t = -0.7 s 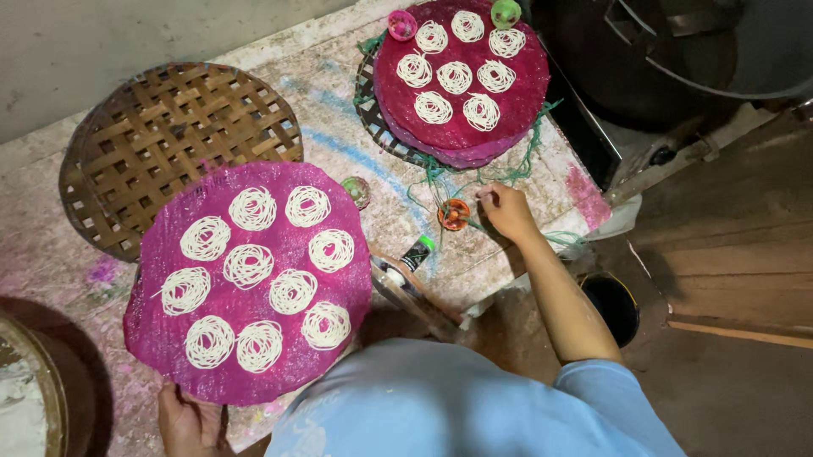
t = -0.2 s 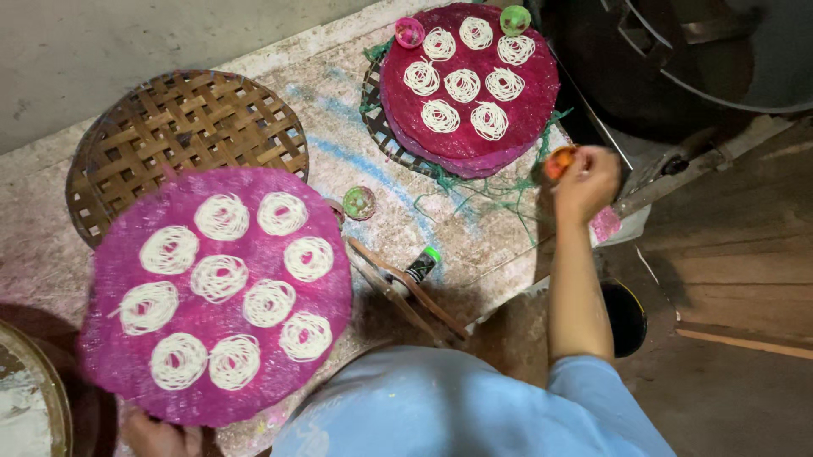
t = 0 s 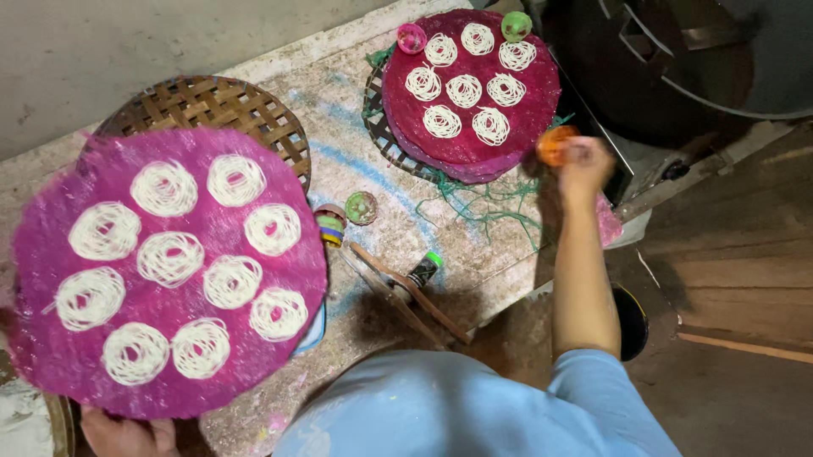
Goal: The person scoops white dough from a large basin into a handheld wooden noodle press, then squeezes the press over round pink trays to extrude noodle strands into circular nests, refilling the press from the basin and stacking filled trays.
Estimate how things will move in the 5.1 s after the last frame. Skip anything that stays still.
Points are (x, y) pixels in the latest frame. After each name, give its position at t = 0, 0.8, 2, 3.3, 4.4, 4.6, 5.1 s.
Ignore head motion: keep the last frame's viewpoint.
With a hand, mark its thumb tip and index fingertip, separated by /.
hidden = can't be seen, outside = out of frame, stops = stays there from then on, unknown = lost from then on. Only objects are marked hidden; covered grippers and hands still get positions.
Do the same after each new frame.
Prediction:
pink tray with ten noodle nests: (170, 272) (432, 52) (442, 40) (466, 45) (467, 87) stops
small orange plastic cup: (555, 146) (514, 158) (514, 181) (490, 161) hidden hidden hidden
left hand: (112, 382)/(110, 368) (333, 78)/(345, 60) (342, 75)/(353, 56) (363, 77)/(370, 60) (371, 102)/(372, 84) (323, 149)/(324, 132) (182, 356)/(173, 336)
right hand: (567, 137)/(567, 138) (529, 139)/(538, 133) (521, 181)/(516, 158) (547, 111)/(543, 92) (543, 144)/(550, 126) (511, 155)/(511, 141) (364, 215)/(354, 180)

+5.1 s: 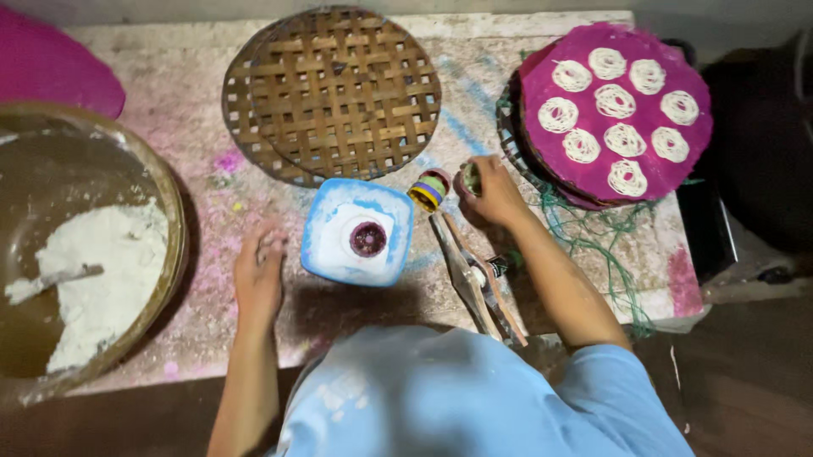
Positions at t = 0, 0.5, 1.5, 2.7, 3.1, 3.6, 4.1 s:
small green plastic cup: (470, 178) (554, 105) (635, 29) (632, 41) stops
small pink plastic cup: hidden (543, 110) (535, 90) stops
small yellow plastic cup: (424, 198) (424, 198) (424, 198) (499, 161) (670, 181) stops
small dark purple plastic cup: (428, 192) (428, 192) (428, 192) (428, 192) (428, 192) (438, 179) (445, 174)
left hand: (278, 245)/(277, 225) (314, 225)/(313, 204) (312, 214)/(312, 197) (311, 224)/(312, 204) (316, 221)/(316, 200) (219, 260)/(215, 237) outside/(10, 357)
right hand: (465, 194)/(471, 158) (528, 127)/(564, 90) (605, 37)/(663, 9) (510, 150)/(510, 147) (698, 176)/(703, 172) (450, 194)/(455, 171) (395, 112)/(449, 101)

